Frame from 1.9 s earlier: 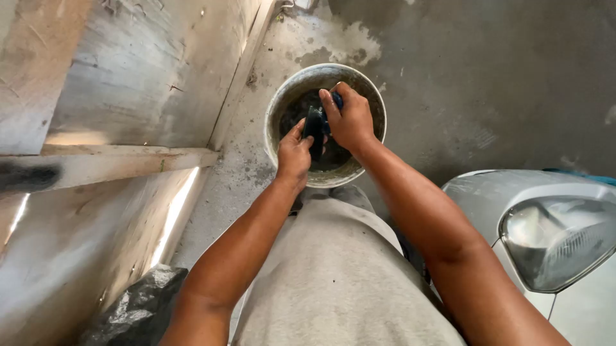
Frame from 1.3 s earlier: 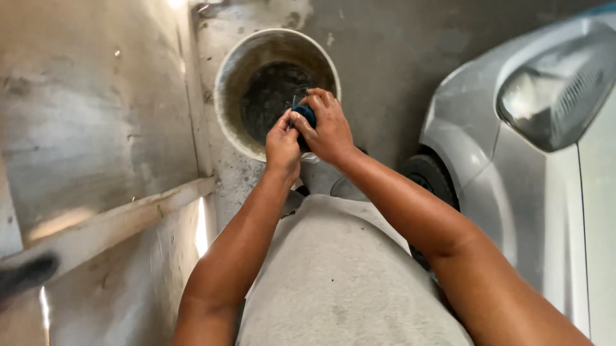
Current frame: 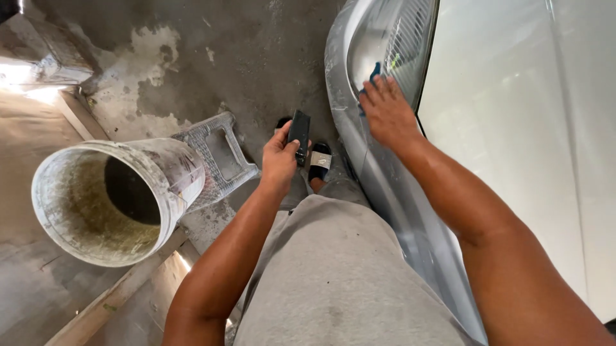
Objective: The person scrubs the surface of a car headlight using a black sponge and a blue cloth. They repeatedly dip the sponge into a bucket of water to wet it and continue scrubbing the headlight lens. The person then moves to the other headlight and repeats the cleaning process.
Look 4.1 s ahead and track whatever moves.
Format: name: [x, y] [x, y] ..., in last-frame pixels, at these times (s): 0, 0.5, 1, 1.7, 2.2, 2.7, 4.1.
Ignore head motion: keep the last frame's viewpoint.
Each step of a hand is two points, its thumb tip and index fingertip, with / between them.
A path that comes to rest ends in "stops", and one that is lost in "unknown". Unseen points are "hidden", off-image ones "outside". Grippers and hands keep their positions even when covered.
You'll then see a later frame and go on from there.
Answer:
black sanding sponge: [299, 135] [279, 96] [331, 65] [358, 41] [359, 46] [367, 39] [364, 30]
blue cloth: [372, 82] [364, 51] [433, 25] [427, 21] stops
left hand: [297, 141]/[295, 121] [278, 102]/[277, 82] [330, 75]/[331, 58] [378, 52]/[356, 45] [383, 60]/[355, 47] [395, 63]/[363, 41] [385, 43]/[358, 31]
right hand: [371, 113]/[364, 95] [346, 83]/[346, 68] [425, 45]/[436, 14] [422, 42]/[435, 11] [422, 39]/[437, 6] [422, 40]/[438, 5] [414, 42]/[426, 15]

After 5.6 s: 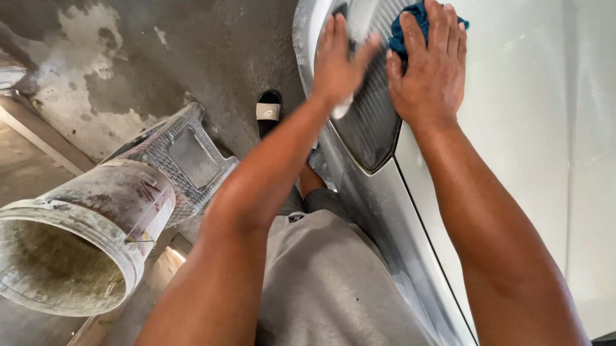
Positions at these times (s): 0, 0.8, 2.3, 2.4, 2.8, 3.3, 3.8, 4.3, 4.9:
black sanding sponge: [340, 17] [336, 66] [343, 75] [338, 39] [352, 70] [346, 78] [349, 87] [361, 89] [325, 111]
blue cloth: [408, 30] [379, 61] [386, 47] [384, 50] [386, 50] [386, 48] [386, 48] [386, 48] [378, 15]
left hand: [376, 42]/[336, 15] [366, 96]/[333, 64] [368, 114]/[341, 77] [355, 55]/[333, 32] [364, 105]/[345, 70] [367, 113]/[343, 78] [373, 122]/[346, 87] [374, 126]/[357, 90] [318, 124]/[322, 105]
right hand: [395, 59]/[407, 22] [374, 81]/[371, 50] [381, 72]/[384, 36] [381, 72]/[383, 36] [381, 71]/[384, 36] [382, 69]/[386, 34] [382, 69]/[385, 34] [382, 69]/[386, 34] [360, 41]/outside

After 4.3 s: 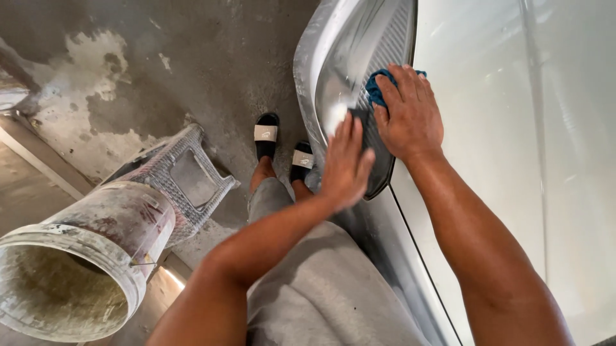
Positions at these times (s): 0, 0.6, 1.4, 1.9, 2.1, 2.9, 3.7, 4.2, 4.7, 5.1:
black sanding sponge: [358, 120] [324, 137] [294, 116] [341, 117] [344, 96] [347, 108] [338, 70] [338, 71] [336, 59] [331, 61]
blue cloth: [381, 86] [373, 58] [360, 87] [393, 79] [394, 79] [391, 85] stops
left hand: [371, 153]/[355, 120] [318, 149]/[321, 131] [292, 129]/[291, 110] [367, 144]/[341, 118] [366, 119]/[340, 94] [375, 137]/[346, 109] [361, 86]/[335, 72] [363, 84]/[336, 67] [355, 77]/[334, 61] [344, 69]/[327, 58]
right hand: [377, 104]/[380, 74] [357, 79]/[366, 42] [355, 115]/[351, 93] [387, 99]/[392, 70] [386, 100]/[392, 71] [385, 102]/[390, 73] [385, 104]/[388, 76] stops

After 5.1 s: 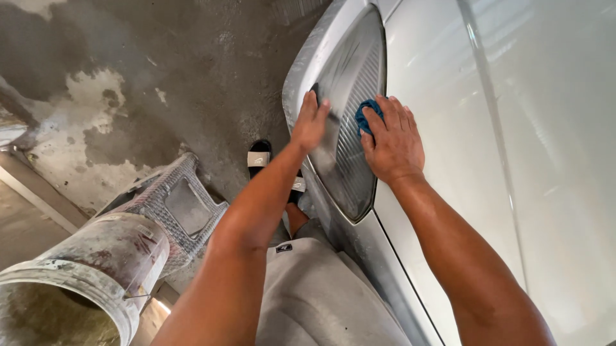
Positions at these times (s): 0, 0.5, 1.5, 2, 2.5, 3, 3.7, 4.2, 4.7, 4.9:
black sanding sponge: [315, 94] [313, 104] [318, 93] [327, 82] [322, 83] [322, 86] [328, 119] [332, 130] [340, 119] [336, 102]
left hand: [327, 102]/[311, 92] [327, 118]/[307, 105] [337, 106]/[317, 96] [337, 97]/[324, 79] [330, 92]/[318, 80] [334, 99]/[318, 81] [348, 150]/[324, 119] [352, 165]/[329, 133] [350, 154]/[337, 118] [343, 129]/[333, 99]

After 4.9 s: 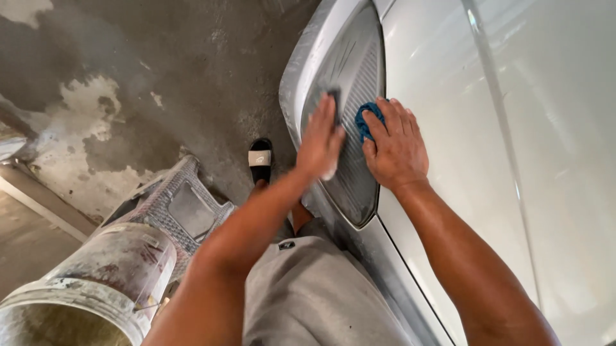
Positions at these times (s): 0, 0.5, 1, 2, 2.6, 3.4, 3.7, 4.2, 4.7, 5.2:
black sanding sponge: [333, 103] [330, 103] [315, 111] [242, 173] [309, 144] [332, 167] [318, 134] [323, 138] [324, 145] [328, 148]
blue cloth: [369, 119] [367, 120] [369, 120] hidden [365, 138] stops
left hand: [341, 131]/[330, 100] [343, 134]/[324, 102] [325, 124]/[310, 106] [238, 177]/[247, 163] [311, 157]/[304, 139] [354, 194]/[325, 162] [340, 154]/[316, 130] [347, 166]/[321, 137] [350, 173]/[323, 145] [350, 178]/[327, 147]
right hand: [368, 141]/[367, 113] [366, 140]/[366, 113] [366, 139]/[366, 111] [299, 146]/[302, 135] [361, 157]/[363, 132] stops

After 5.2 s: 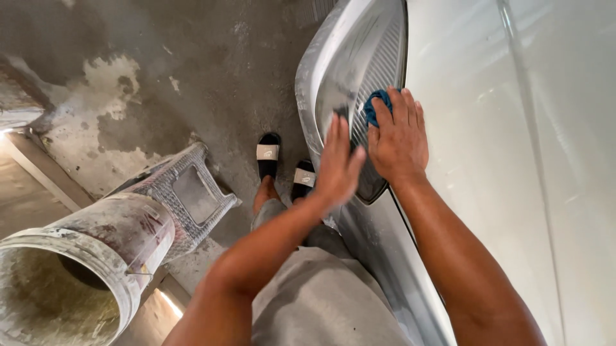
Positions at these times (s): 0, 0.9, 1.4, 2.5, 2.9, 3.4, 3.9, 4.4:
black sanding sponge: [342, 117] [337, 77] [329, 91] [341, 146] [330, 137] [342, 134] [350, 132] [349, 128]
left hand: [362, 150]/[341, 118] [349, 94]/[335, 73] [340, 106]/[325, 91] [370, 174]/[341, 147] [355, 155]/[329, 139] [371, 168]/[343, 139] [369, 165]/[344, 134] [369, 164]/[346, 131]

